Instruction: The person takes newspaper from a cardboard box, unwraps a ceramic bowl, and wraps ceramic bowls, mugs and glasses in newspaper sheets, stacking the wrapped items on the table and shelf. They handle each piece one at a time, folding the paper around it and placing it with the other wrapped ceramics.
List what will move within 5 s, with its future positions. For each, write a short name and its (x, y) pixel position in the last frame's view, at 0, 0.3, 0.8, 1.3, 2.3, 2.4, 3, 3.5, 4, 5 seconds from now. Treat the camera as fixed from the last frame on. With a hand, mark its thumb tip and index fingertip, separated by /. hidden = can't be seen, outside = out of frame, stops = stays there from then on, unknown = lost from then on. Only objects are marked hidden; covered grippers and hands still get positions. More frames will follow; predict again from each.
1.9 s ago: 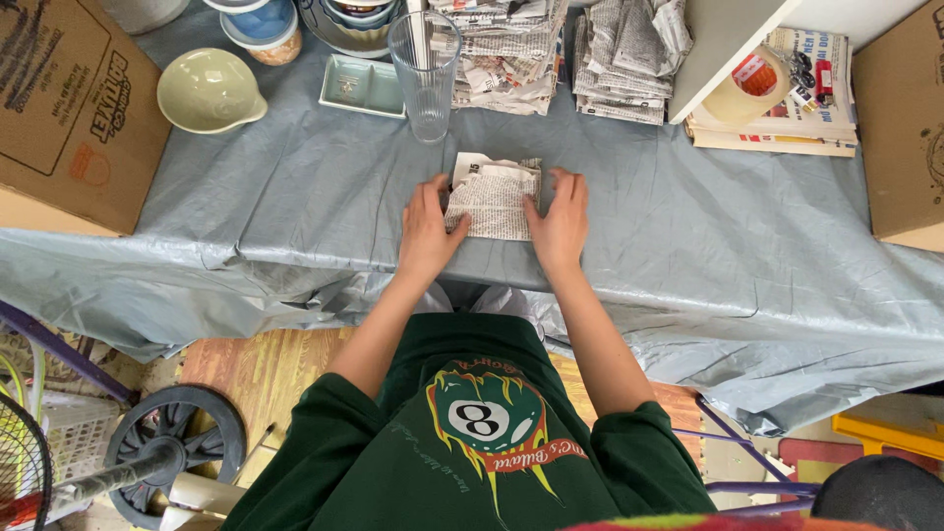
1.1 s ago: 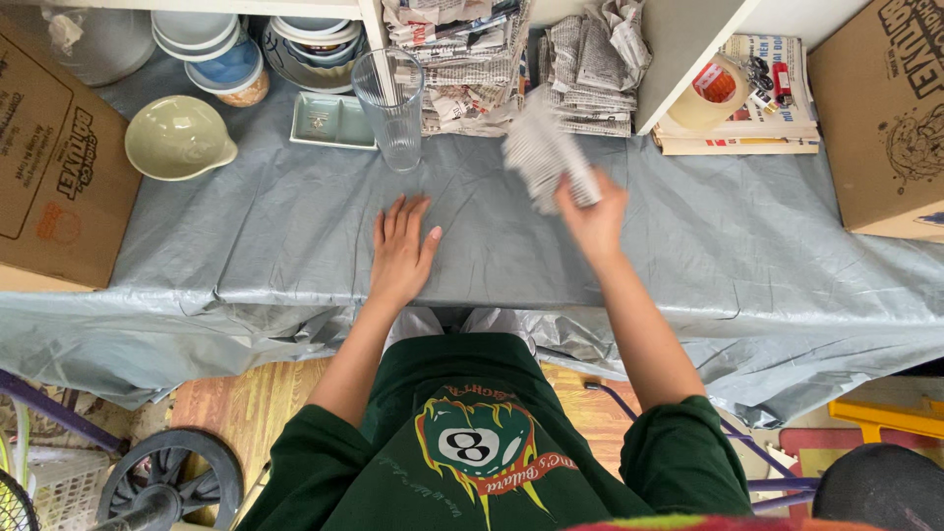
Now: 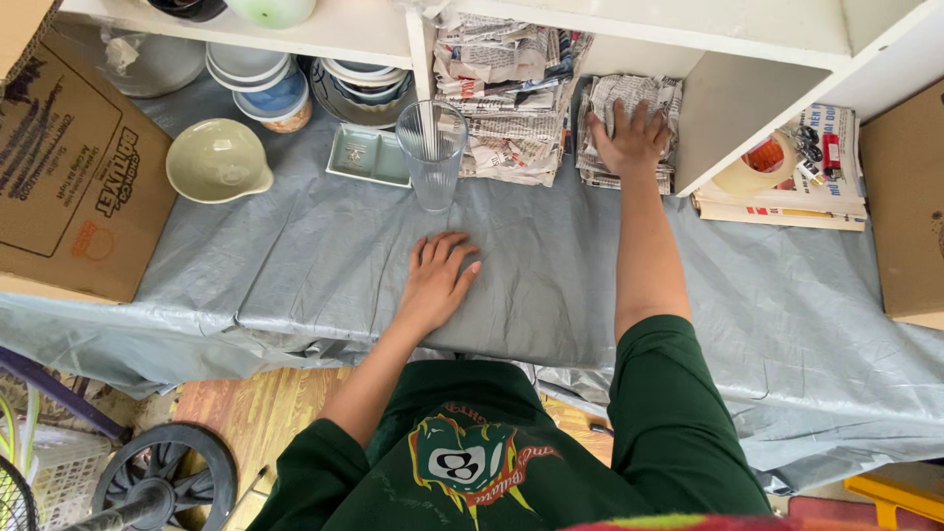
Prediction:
small folded newspaper sheet: (631, 112) (635, 110) (631, 134) stops
crumpled brownish newspaper sheet: hidden hidden hidden outside (121, 155) (135, 161) (89, 107) outside (342, 211) (508, 225)
left hand: (478, 268)/(475, 249) (559, 240)/(559, 219) (549, 255)/(555, 237) outside (108, 214)/(137, 172) (113, 212)/(145, 156) (101, 165)/(108, 141) outside (346, 216)/(369, 157) (466, 204)/(483, 195)
right hand: (584, 105)/(615, 83) (606, 101)/(623, 77) (604, 164)/(625, 129) (360, 129)/(324, 92) (2, 251)/outside (6, 254)/(1, 187) (12, 253)/(3, 186) (47, 58)/(28, 53) (400, 163)/(367, 149) (566, 203)/(517, 201)

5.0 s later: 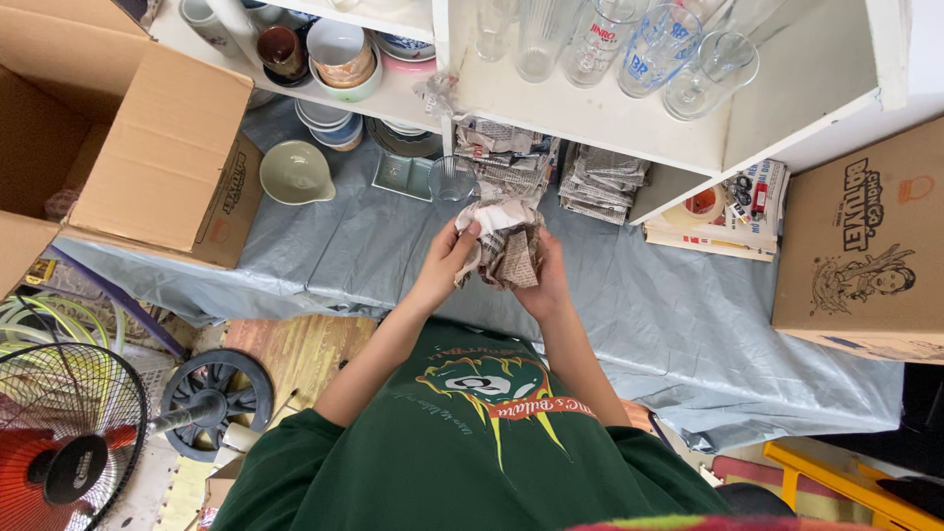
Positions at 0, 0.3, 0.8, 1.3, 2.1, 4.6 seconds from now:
crumpled brownish newspaper sheet: (501, 243) (495, 251) (477, 228) (443, 246) (442, 259) (469, 232)
clear stemmed glass: hidden hidden hidden (600, 247) (647, 198) hidden
left hand: (473, 229)/(487, 220) (472, 217)/(489, 221) (435, 203)/(446, 197) (400, 230)/(407, 220) (401, 242)/(409, 232) (426, 212)/(439, 199)
right hand: (544, 232)/(511, 224) (512, 245)/(500, 237) (526, 251)/(507, 245) (603, 241)/(614, 235) (651, 189)/(626, 185) outside

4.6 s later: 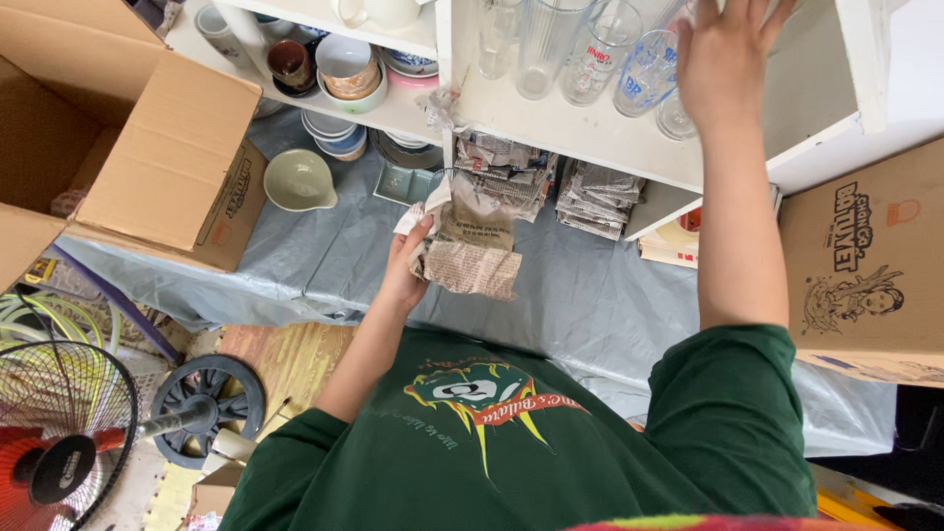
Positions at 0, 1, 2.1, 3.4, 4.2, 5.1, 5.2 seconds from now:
crumpled brownish newspaper sheet: (466, 242) (496, 282) (493, 274) (488, 264) (490, 265) (612, 196) (608, 195)
left hand: (426, 221)/(438, 209) (449, 261)/(442, 243) (472, 283)/(460, 283) (487, 302)/(499, 285) (474, 251)/(467, 243) (449, 252)/(472, 267) (437, 257)/(462, 271)
right hand: (685, 28)/outside (511, 315)/(534, 280) (514, 275)/(530, 269) (480, 313)/(474, 287) (510, 249)/(528, 245) (623, 154)/(631, 137) (621, 149)/(633, 135)

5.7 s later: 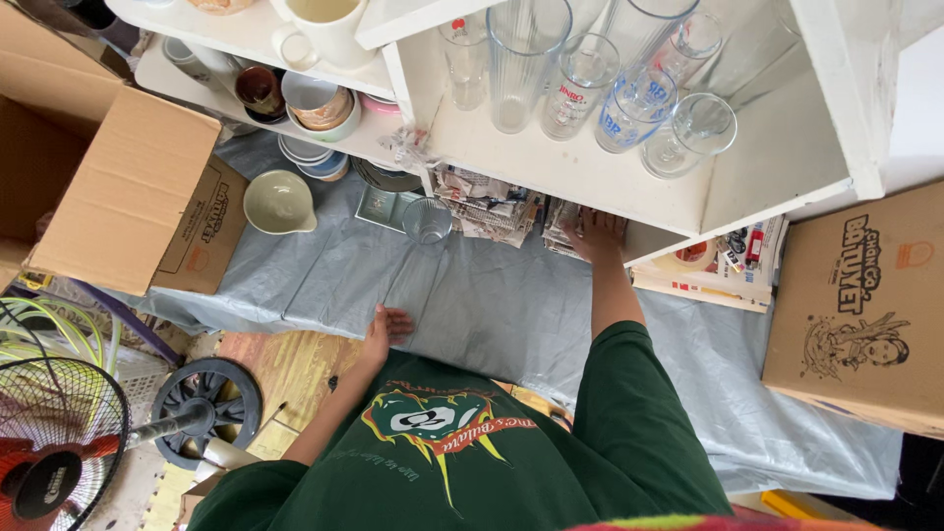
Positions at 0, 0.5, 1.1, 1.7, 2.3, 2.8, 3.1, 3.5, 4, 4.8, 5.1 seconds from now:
large newspaper sheet with blue print: hidden hidden hidden (159, 204) (121, 136) (216, 232) (415, 267) (506, 295) (524, 301) (487, 302) (488, 291)
left hand: (381, 293)/(411, 304) (350, 278)/(364, 274) outside (190, 219)/(169, 217) (110, 137)/(97, 147) (185, 225)/(161, 188) (391, 280)/(383, 257) (472, 283)/(470, 281) (470, 282)/(462, 272) (417, 230)/(412, 240) (471, 305)/(472, 285)
right hand: (555, 216)/(583, 180) (601, 218)/(616, 203) (168, 250)/(116, 176) (166, 283)/(149, 233) (167, 276)/(147, 225) (224, 283)/(243, 182) (389, 300)/(432, 232) (508, 309)/(526, 261) (552, 318)/(575, 276) (567, 303)/(535, 287) (553, 299)/(529, 283)

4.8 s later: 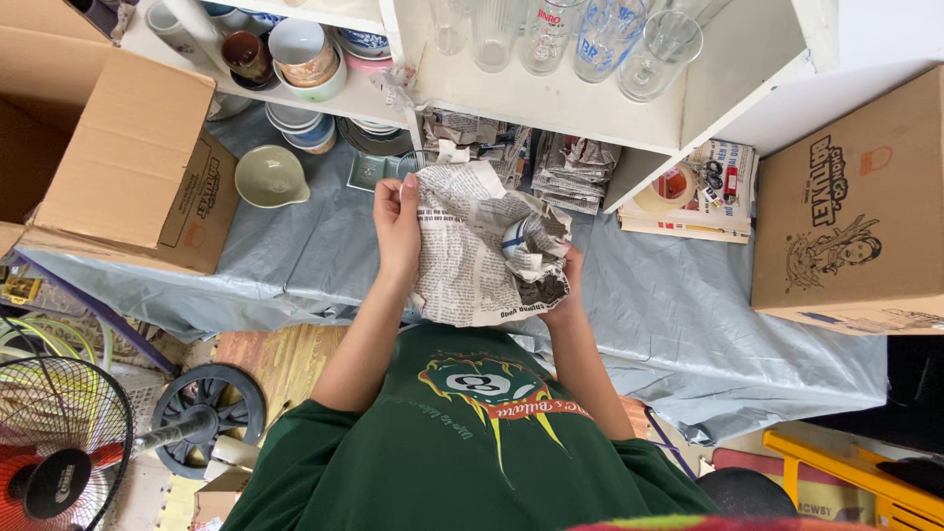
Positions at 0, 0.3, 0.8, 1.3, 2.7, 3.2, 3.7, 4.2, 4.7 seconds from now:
large newspaper sheet with blue print: (487, 246) (485, 242) (465, 277) (555, 240) (530, 253) (478, 258) (504, 257) (501, 265) (474, 292)
blue and white ceramic cup: (518, 239) (511, 237) (485, 251) (369, 168) (384, 95) stops
left hand: (413, 177)/(408, 190) (473, 244)/(472, 219) (489, 281)/(485, 226) (405, 186)/(353, 147) (406, 165)/(391, 130) (468, 182)/(462, 173) (438, 194)/(438, 199) (449, 221)/(447, 209) (424, 284)/(425, 269)
right hand: (563, 243)/(531, 232) (549, 241)/(523, 231) (529, 242)/(513, 241) (616, 225)/(592, 208) (612, 243)/(585, 227) (542, 323)/(578, 220) (614, 264)/(617, 265) (589, 250)/(587, 240) (544, 307)/(543, 299)

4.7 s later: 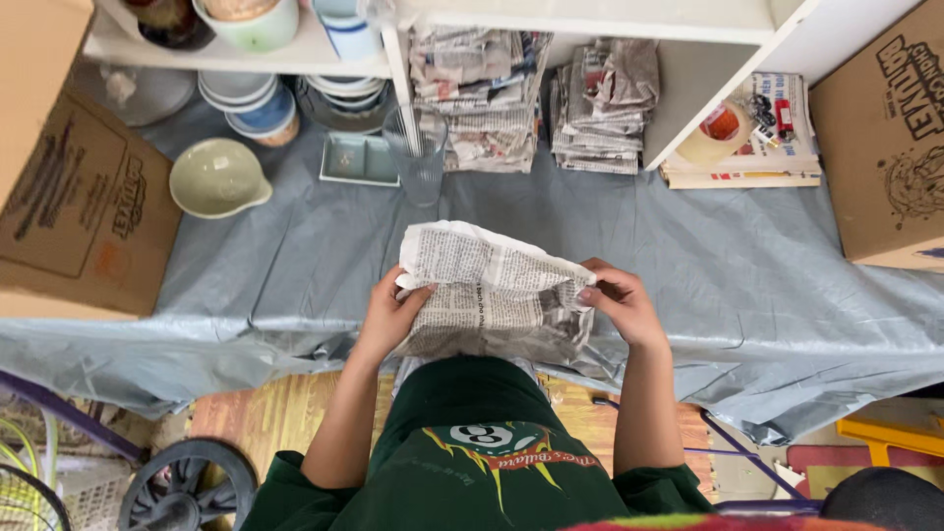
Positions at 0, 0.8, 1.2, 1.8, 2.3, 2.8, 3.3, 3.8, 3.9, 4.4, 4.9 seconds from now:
large newspaper sheet with blue print: (494, 291) (549, 245) (551, 283) (548, 263) (540, 253) (541, 250) (551, 246) (553, 250) (553, 250) (559, 256) (548, 284)
left hand: (430, 289)/(428, 272) (487, 207)/(475, 181) (496, 289)/(518, 274) (491, 246)/(492, 225) (479, 277)/(468, 231) (455, 255)/(452, 210) (519, 290)/(513, 252) (522, 309)/(517, 258) (524, 312)/(516, 257) (503, 324)/(517, 286) (536, 299)/(522, 312)
right hand: (585, 296)/(583, 286) (613, 209)/(619, 189) (609, 240)/(612, 237) (615, 291)/(613, 283) (579, 253)/(593, 253) (534, 278)/(537, 270) (543, 253)/(544, 225) (544, 241)/(544, 201) (548, 237)/(546, 198) (541, 252)/(532, 207) (588, 330)/(574, 305)

